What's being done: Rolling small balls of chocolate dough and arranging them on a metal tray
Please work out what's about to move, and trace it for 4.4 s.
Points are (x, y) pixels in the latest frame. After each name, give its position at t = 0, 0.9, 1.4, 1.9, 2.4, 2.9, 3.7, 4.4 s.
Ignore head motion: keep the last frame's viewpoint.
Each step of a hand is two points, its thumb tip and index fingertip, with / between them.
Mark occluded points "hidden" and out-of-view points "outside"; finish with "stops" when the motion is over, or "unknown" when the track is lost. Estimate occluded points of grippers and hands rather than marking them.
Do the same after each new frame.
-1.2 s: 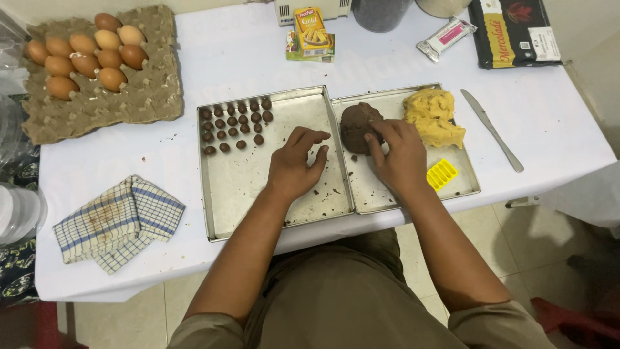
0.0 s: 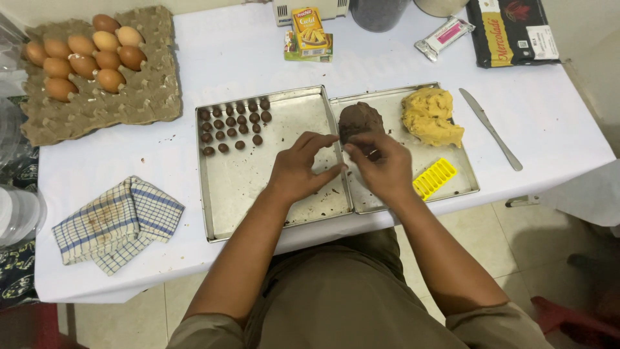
small piece of chocolate dough: (355, 146) (329, 148) (324, 152) (314, 133) (315, 130) hidden hidden hidden
left hand: (341, 166)/(335, 141) (330, 149)/(331, 140) (324, 145)/(325, 143) (310, 137)/(316, 131) (311, 137)/(308, 125) (312, 135)/(312, 122) (233, 119)/(280, 93) (233, 119)/(285, 87)
right hand: (347, 146)/(352, 137) (339, 149)/(335, 142) (327, 155)/(328, 147) (321, 138)/(315, 123) (322, 137)/(316, 122) (315, 145)/(312, 124) (279, 191)/(259, 158) (283, 169)/(274, 129)

